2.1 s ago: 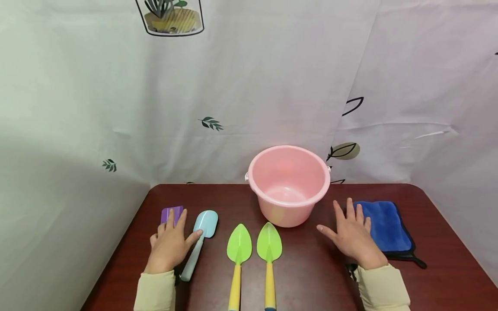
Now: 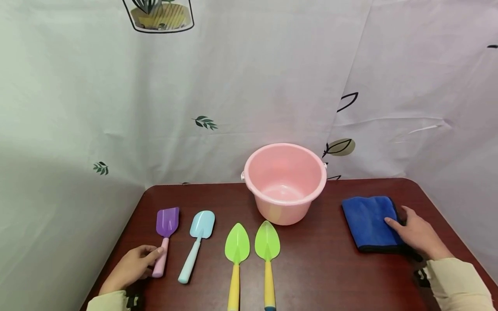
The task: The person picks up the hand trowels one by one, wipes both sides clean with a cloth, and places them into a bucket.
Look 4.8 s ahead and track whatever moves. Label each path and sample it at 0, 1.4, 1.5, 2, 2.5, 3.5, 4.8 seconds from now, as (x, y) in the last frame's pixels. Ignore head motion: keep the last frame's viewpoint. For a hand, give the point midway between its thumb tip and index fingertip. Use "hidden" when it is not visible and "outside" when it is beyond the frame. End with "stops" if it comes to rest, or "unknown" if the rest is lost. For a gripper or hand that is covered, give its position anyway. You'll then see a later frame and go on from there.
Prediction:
purple trowel with pink handle: (166, 238) (166, 237) (167, 237) (170, 235) (171, 234) (173, 228) (213, 228)
folded blue cloth with black trim: (375, 224) (375, 225) (376, 225) (376, 225) (376, 223) (383, 216) (375, 223)
left hand: (153, 253) (155, 260) (155, 260) (154, 258) (151, 255) (149, 248) (180, 251)
right hand: (398, 214) (397, 224) (397, 224) (398, 220) (396, 216) (401, 208) (390, 218)

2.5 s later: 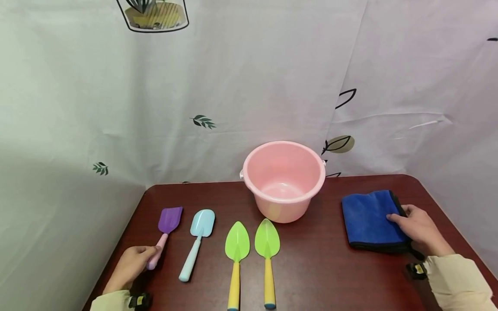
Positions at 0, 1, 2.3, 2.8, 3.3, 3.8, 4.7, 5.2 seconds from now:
purple trowel with pink handle: (166, 234) (167, 227) (203, 234) (215, 239) (233, 244) (251, 248) (272, 259) (263, 257)
folded blue cloth with black trim: (375, 220) (382, 213) (374, 221) (361, 228) (350, 231) (331, 235) (297, 239) (291, 251)
left hand: (151, 254) (150, 247) (180, 249) (190, 250) (211, 251) (226, 252) (250, 261) (250, 258)
right hand: (396, 212) (401, 204) (390, 215) (374, 225) (363, 231) (351, 239) (316, 246) (292, 266)

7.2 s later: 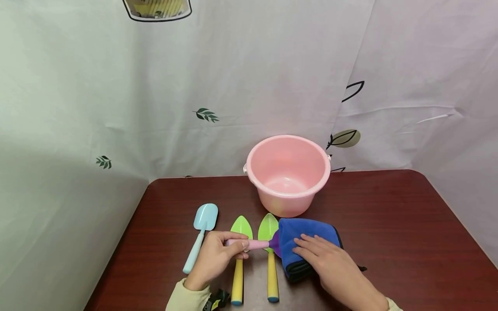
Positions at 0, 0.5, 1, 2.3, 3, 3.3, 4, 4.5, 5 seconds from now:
purple trowel with pink handle: (269, 244) (267, 241) (263, 239) (261, 240) (264, 241) (266, 239) (266, 236) (263, 234) (265, 232)
folded blue cloth with black trim: (306, 244) (313, 239) (316, 235) (292, 238) (296, 241) (299, 240) (314, 234) (318, 231) (319, 225)
left hand: (245, 244) (242, 242) (237, 239) (250, 241) (248, 240) (246, 239) (240, 237) stops
right hand: (304, 258) (312, 251) (326, 241) (283, 253) (288, 257) (291, 254) (314, 248) (329, 236) (332, 230)

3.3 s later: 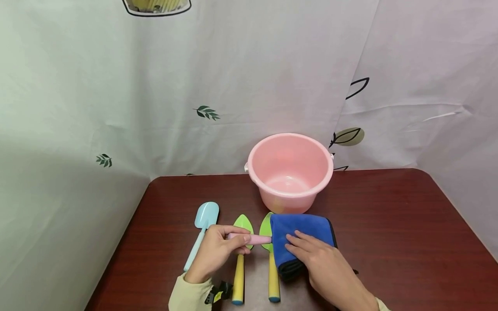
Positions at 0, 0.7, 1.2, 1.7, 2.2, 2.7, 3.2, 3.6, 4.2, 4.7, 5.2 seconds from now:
purple trowel with pink handle: (268, 239) (267, 236) (264, 234) (267, 232) (266, 229) (271, 235) (273, 234) (263, 234) (264, 235) (268, 234) (273, 231)
folded blue cloth with black trim: (300, 240) (316, 235) (320, 231) (321, 226) (318, 229) (312, 230) (301, 233) (293, 238) (293, 242) (297, 240) (302, 238)
left hand: (247, 239) (241, 237) (237, 234) (240, 234) (241, 236) (248, 239) stops
right hand: (293, 255) (316, 248) (331, 236) (334, 231) (333, 231) (328, 233) (315, 238) (303, 246) (299, 255) (304, 249) (311, 247)

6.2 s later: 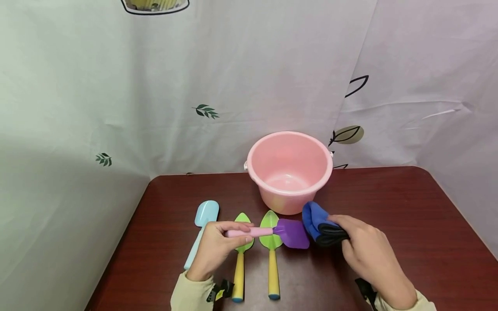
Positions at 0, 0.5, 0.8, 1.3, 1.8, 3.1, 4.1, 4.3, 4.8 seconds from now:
purple trowel with pink handle: (272, 231) (276, 233) (270, 236) (266, 235) (267, 235) (271, 229) (254, 223) (254, 225) (244, 208)
folded blue cloth with black trim: (321, 225) (302, 233) (297, 234) (293, 237) (295, 237) (306, 231) (312, 238) stops
left hand: (250, 236) (254, 239) (259, 242) (259, 242) (258, 241) (247, 236) (225, 229) (223, 229) (210, 210)
right hand: (336, 230) (320, 235) (312, 239) (303, 247) (305, 244) (316, 238) (325, 238) stops

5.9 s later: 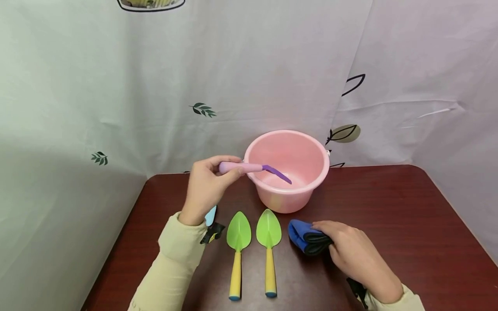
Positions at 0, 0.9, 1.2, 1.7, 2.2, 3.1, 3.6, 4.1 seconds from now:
left hand: (239, 165) (258, 164) (263, 168) (262, 167) (224, 164) (190, 228) (191, 247) (191, 246)

